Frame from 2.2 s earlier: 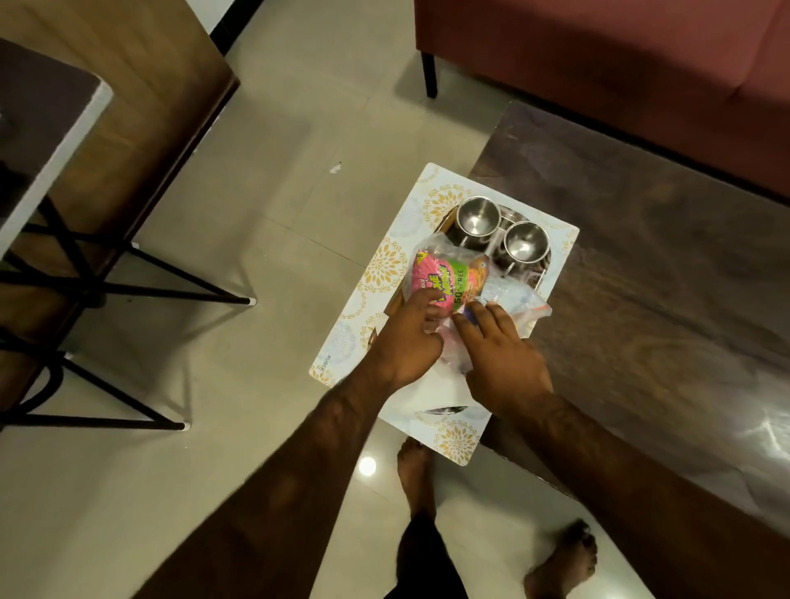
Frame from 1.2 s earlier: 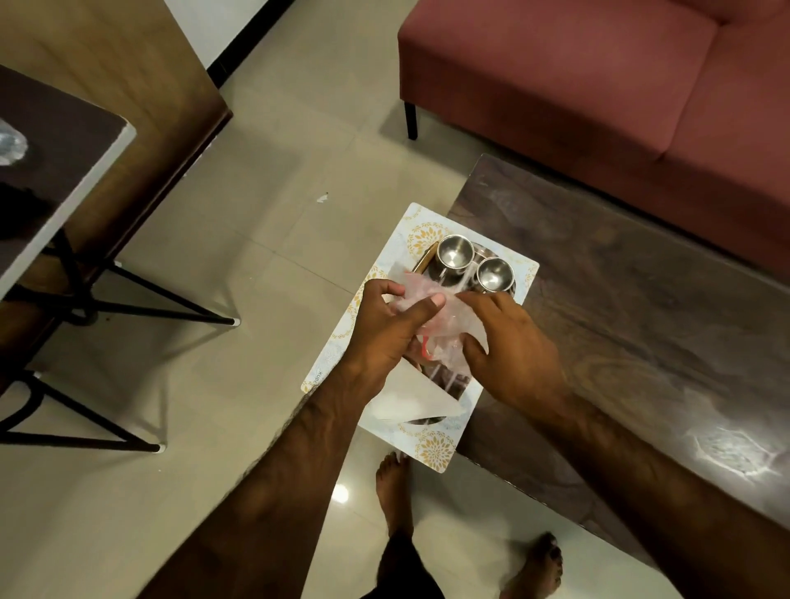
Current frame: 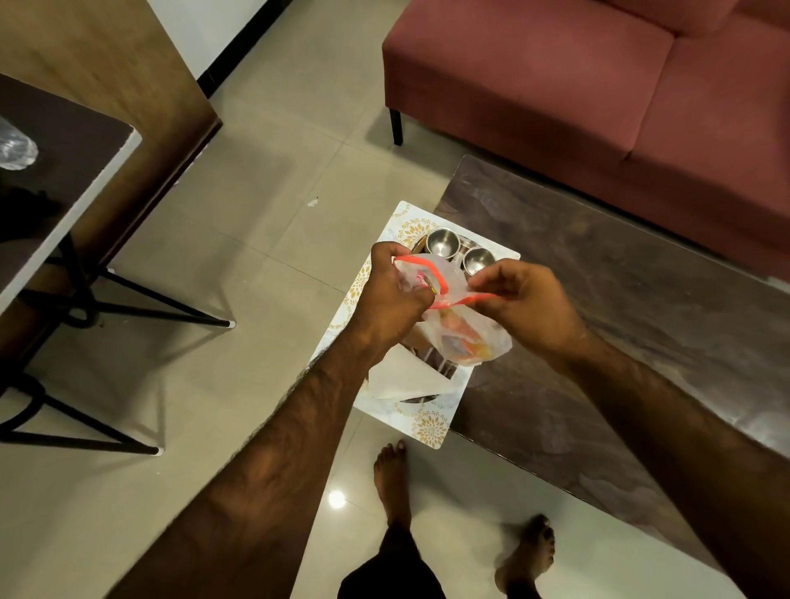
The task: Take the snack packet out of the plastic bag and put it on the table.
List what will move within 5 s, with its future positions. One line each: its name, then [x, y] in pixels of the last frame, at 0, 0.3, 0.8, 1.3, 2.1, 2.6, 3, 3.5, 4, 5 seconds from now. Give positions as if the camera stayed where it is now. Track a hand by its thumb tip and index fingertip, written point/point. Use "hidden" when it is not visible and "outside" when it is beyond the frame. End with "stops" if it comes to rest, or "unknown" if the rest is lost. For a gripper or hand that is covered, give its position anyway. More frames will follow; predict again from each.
clear plastic bag with red rim: [454, 311] [446, 301] [450, 298] [451, 293] [455, 271] [441, 278] [443, 267] [451, 343] [457, 292] [460, 302]
orange Kurkure snack packet: [462, 331] [453, 339] [452, 321] [452, 320] [430, 311] [424, 310] [436, 304] [464, 264] [579, 263] [522, 321]
pink Tedhe Medhe snack packet: hidden hidden [425, 303] [424, 298] [423, 308] hidden hidden hidden [430, 310] [464, 299]
left hand: [431, 299]/[407, 249] [445, 304]/[418, 244] [418, 309]/[408, 258] [414, 317]/[410, 273] [427, 326]/[416, 245] [413, 329]/[406, 246] [411, 324]/[414, 253] [443, 304]/[444, 287] [420, 310]/[426, 257] [425, 316]/[443, 259]
right hand: [467, 302]/[471, 283] [460, 321]/[444, 305] [475, 332]/[477, 266] [479, 344]/[478, 239] [436, 328]/[440, 310] [431, 314]/[439, 302] [443, 318]/[438, 288] [463, 271]/[472, 257] [579, 268]/[577, 253] [527, 329]/[531, 322]

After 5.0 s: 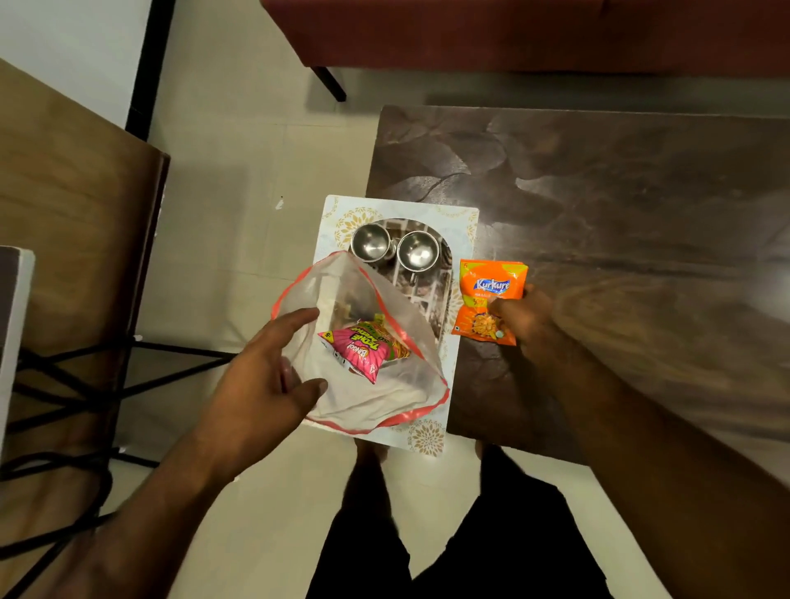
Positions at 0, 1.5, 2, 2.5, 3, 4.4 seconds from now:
clear plastic bag with red rim: [360, 352] [327, 411] [355, 437] [349, 445] [347, 414] [278, 445]
pink Tedhe Medhe snack packet: [364, 346] [364, 392] [356, 399] [328, 402] [504, 267] [478, 354]
left hand: [321, 385]/[321, 311] [277, 413]/[297, 319] [283, 432]/[290, 332] [288, 445]/[297, 342] [284, 436]/[301, 339] [203, 347]/[251, 344]
right hand: [500, 306]/[504, 294] [360, 373]/[362, 365] [357, 379]/[345, 366] [335, 420]/[302, 370] [494, 290]/[488, 264] [377, 361]/[371, 364]

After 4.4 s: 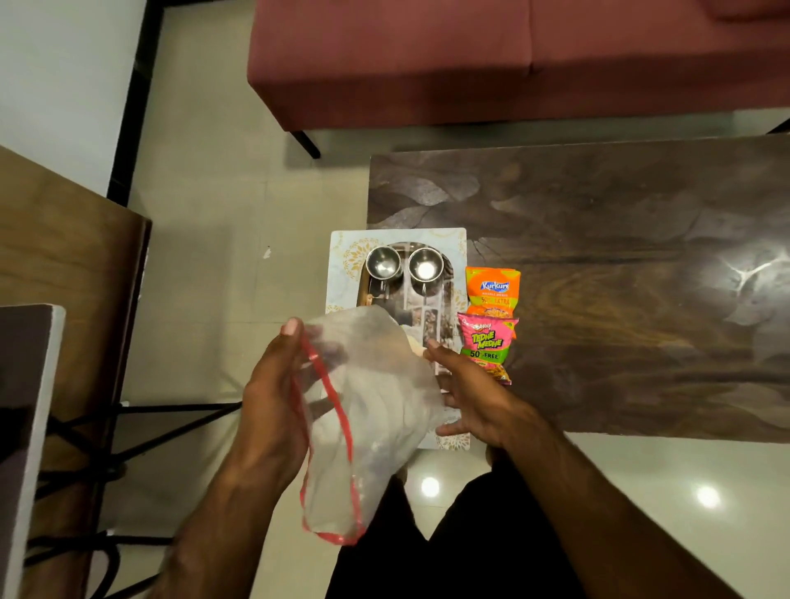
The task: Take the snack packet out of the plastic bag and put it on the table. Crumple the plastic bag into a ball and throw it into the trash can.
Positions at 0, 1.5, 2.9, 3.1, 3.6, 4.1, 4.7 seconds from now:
clear plastic bag with red rim: [368, 408] [588, 477] outside outside outside outside outside
left hand: [309, 328]/[328, 334] [628, 582]/[555, 447] outside outside outside outside outside
right hand: [422, 345]/[410, 355] [595, 404]/[607, 385] outside outside outside outside outside

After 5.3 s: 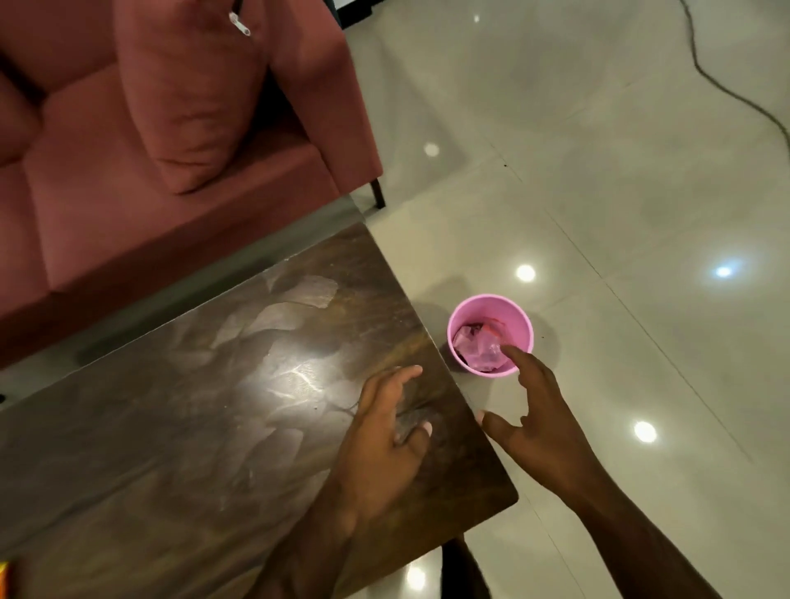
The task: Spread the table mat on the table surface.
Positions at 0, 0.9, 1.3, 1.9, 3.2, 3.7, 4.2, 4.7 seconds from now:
orange Kurkure snack packet: [2, 578] [2, 578] [2, 578] [2, 578] [2, 578] [2, 578] [2, 578] outside
left hand: [426, 421]/[422, 365] outside outside outside outside outside outside outside
right hand: [474, 413]/[505, 343] outside outside outside outside outside outside outside

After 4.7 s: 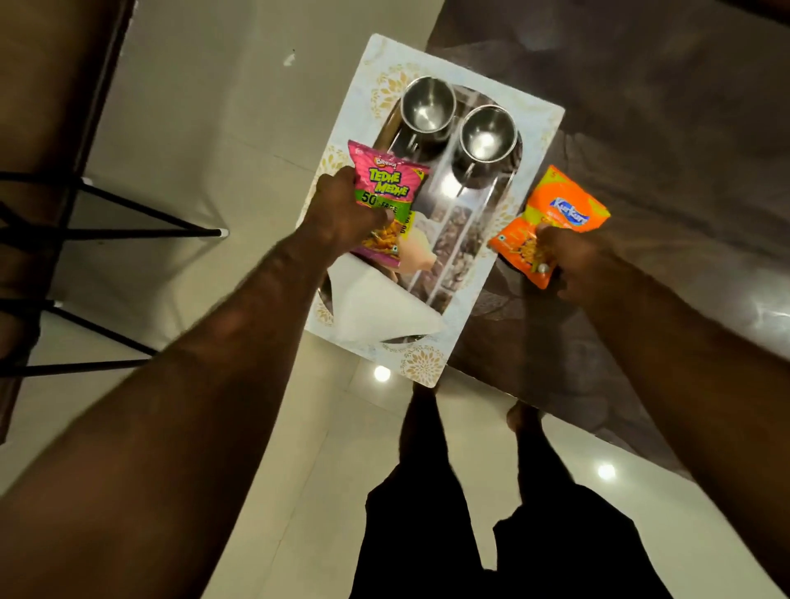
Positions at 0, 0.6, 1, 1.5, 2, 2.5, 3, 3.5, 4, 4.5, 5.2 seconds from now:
orange Kurkure snack packet: [551, 226] [456, 244] [441, 238] [441, 238] [441, 238] [468, 245] [471, 246] [464, 242] stops
pink Tedhe Medhe snack packet: [384, 204] [393, 211] [383, 210] [382, 215] [382, 215] [408, 220] [416, 213] [408, 214] [397, 205] stops
white table mat with gold floral pattern: [426, 212] [426, 212] [426, 212] [426, 212] [409, 220] [357, 195] [304, 146] [218, 61] outside outside outside
steel serving tray: [430, 216] [430, 216] [430, 216] [415, 215] [413, 219] [443, 221] [447, 215] [434, 218] [374, 297] stops
left hand: [391, 218]/[365, 193] [392, 227]/[370, 186] [361, 199]/[339, 168] [346, 209]/[364, 207] [324, 204]/[310, 188] [297, 170]/[297, 152] [211, 104]/[223, 72] [101, 40]/[101, 2] outside unknown
right hand: [540, 225]/[542, 235] [456, 251]/[477, 240] [484, 241]/[492, 247] [472, 227]/[470, 224] [467, 230]/[468, 224] [495, 232]/[492, 225] [494, 234]/[488, 230] [485, 226]/[482, 225] [524, 90]/[565, 32] unknown

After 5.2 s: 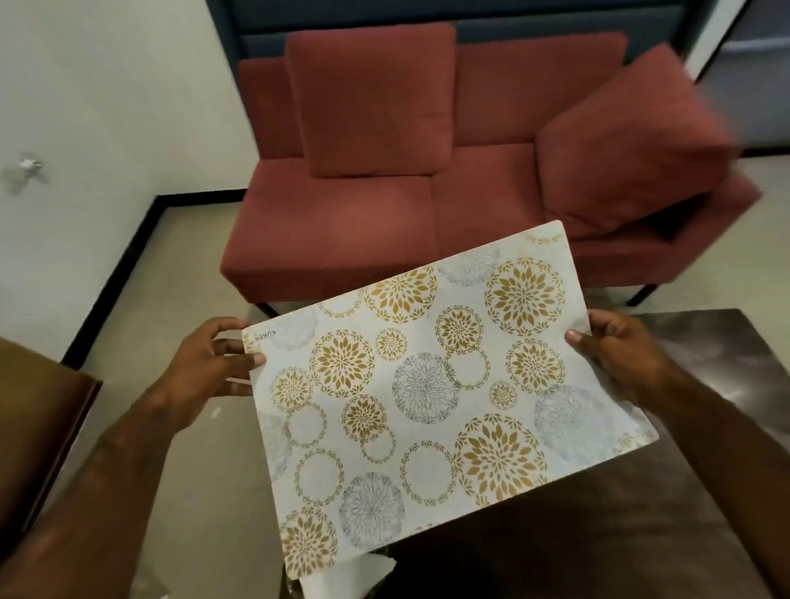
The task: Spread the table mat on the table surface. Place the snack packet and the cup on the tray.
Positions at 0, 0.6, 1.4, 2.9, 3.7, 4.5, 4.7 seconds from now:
orange Kurkure snack packet: [362, 499] [362, 499] [362, 499] [362, 499] [362, 499] [442, 496] [449, 493]
pink Tedhe Medhe snack packet: [309, 502] [309, 502] [309, 502] [309, 502] [309, 502] [391, 504] [399, 498]
white table mat with gold floral pattern: [434, 389] [607, 374] [624, 390] hidden [520, 403] stops
steel serving tray: [294, 588] [294, 588] [294, 588] [294, 588] [299, 496] [383, 489] [395, 485]
white perforated plastic basket: hidden hidden [307, 442] [307, 442] [313, 436] [340, 508] [335, 509]
left hand: [273, 362]/[264, 333] [498, 350]/[488, 341] [529, 367]/[521, 356] [282, 538]/[287, 527] [287, 524]/[297, 519] [287, 536]/[287, 524] [286, 540]/[285, 528]
right hand: [575, 336]/[566, 327] [715, 356]/[704, 351] [707, 375]/[706, 370] [407, 502]/[394, 490] [385, 492]/[377, 486] [463, 488]/[452, 481] [468, 486]/[461, 478]

